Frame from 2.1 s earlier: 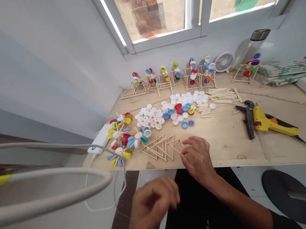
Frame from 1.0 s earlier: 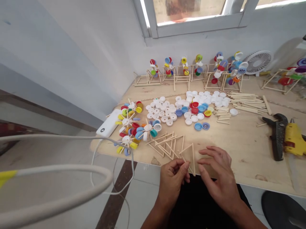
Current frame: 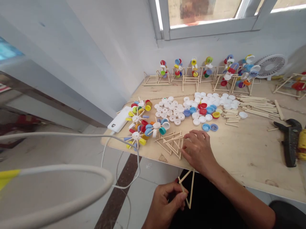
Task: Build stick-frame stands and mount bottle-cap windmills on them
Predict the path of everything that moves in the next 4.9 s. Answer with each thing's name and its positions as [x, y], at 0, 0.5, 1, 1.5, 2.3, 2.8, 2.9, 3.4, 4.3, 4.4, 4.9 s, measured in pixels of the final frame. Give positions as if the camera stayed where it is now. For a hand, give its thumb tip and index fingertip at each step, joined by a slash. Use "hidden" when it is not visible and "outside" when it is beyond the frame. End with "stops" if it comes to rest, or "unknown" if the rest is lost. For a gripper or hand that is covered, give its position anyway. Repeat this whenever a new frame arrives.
wooden stick triangle: [187, 186] [187, 189] [190, 201] [216, 157] [215, 146] [214, 144] stops
wooden stick triangle: [182, 146] [181, 147] [198, 139] [247, 150] [248, 149] [245, 149] [246, 149] [247, 149] [251, 150] [246, 149] [231, 142]
left hand: [188, 192]/[188, 200] [187, 197]/[187, 204] [187, 214]/[186, 219] [215, 165]/[214, 174] [219, 153]/[213, 158] [217, 149]/[212, 155] [217, 149]/[212, 155] [214, 149]/[210, 154] stops
right hand: [182, 147]/[184, 150] [180, 148]/[183, 151] [202, 145]/[202, 149] [253, 156]/[251, 158] [257, 157]/[252, 159] [255, 157]/[251, 158] [255, 157]/[251, 158] [256, 156]/[252, 157] [256, 146]/[250, 145] [251, 144]/[244, 142] [246, 142]/[239, 141]

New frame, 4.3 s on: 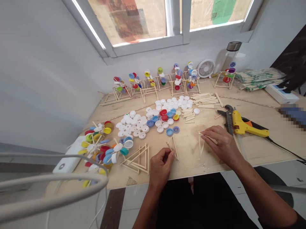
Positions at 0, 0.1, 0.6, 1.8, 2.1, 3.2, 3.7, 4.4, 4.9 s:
wooden stick triangle: [202, 141] [199, 142] [188, 139] [199, 142] stops
right hand: [203, 137]/[201, 137] [200, 136]/[196, 136] [198, 135]/[194, 136] [199, 137]/[194, 136] [204, 137]/[197, 131] [215, 111]/[212, 112] [204, 109]/[206, 106] [203, 110]/[205, 108] [208, 110]/[208, 111]

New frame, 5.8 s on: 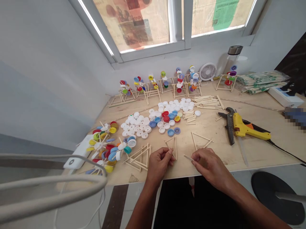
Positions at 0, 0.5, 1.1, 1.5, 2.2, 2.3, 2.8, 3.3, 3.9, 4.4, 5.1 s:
small bunch of wooden sticks: [191, 159] [193, 158] [195, 163] [195, 164] [194, 161] [193, 161] [193, 162] [195, 165] [198, 166] [198, 164] [197, 160]
left hand: [174, 150]/[175, 154] [171, 157]/[172, 161] [173, 158]/[179, 157] [172, 157]/[177, 160] [198, 177]/[200, 177] [197, 176]/[200, 179] [198, 175]/[200, 186] [202, 182]/[202, 192] [198, 169]/[202, 178] [203, 171]/[202, 176] [201, 169]/[202, 176]
right hand: [194, 162]/[193, 164] [194, 161]/[194, 162] [192, 163]/[194, 162] [191, 162]/[194, 161] [192, 157]/[194, 155] [192, 158]/[194, 155] [191, 160]/[193, 159] [193, 162]/[194, 159] [196, 159]/[198, 157] stops

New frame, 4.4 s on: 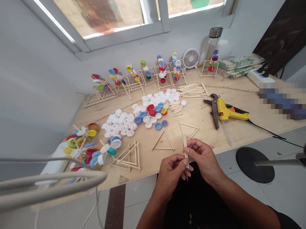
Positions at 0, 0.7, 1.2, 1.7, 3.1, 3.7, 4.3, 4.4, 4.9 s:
small bunch of wooden sticks: [186, 153] [185, 150] [185, 150] [186, 148] [184, 149] [183, 148] stops
yellow hot glue gun: [228, 112] [228, 112] [228, 112] [228, 112] [226, 112] [233, 125] [219, 151] stops
left hand: [191, 159]/[191, 164] [189, 157]/[191, 164] [189, 158]/[189, 162] [189, 158]/[189, 163] [186, 156]/[186, 162] [185, 154]/[185, 160] stops
right hand: [184, 148]/[186, 146] [183, 146]/[185, 146] [183, 147]/[186, 145] [184, 146]/[187, 145] [232, 117]/[227, 111] [221, 130]/[219, 126] [209, 156]/[214, 159] [209, 155]/[216, 160] [208, 154]/[218, 159]

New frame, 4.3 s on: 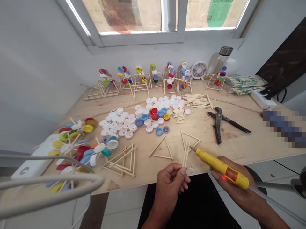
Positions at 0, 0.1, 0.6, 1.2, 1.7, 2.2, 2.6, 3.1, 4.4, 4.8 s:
yellow hot glue gun: [222, 169] [222, 169] [221, 167] [221, 166] [220, 167] [221, 167] [218, 166] [218, 167] [220, 167] [232, 168]

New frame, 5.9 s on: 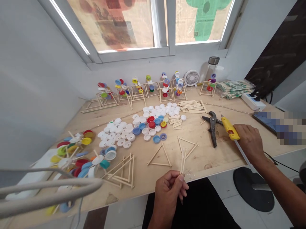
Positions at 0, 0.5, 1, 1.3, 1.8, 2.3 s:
small bunch of wooden sticks: [183, 165] [178, 165] [172, 165] [172, 166] [169, 164] [168, 154]
left hand: [185, 173]/[183, 177] [180, 174]/[179, 179] [174, 175]/[175, 182] [173, 175]/[174, 182] [171, 173]/[171, 177] [166, 163]/[165, 164]
right hand: [234, 132]/[232, 130] [229, 138]/[228, 128] [202, 148]/[199, 147] [200, 145]/[199, 147] [198, 148]/[197, 147] [191, 146]/[193, 143]

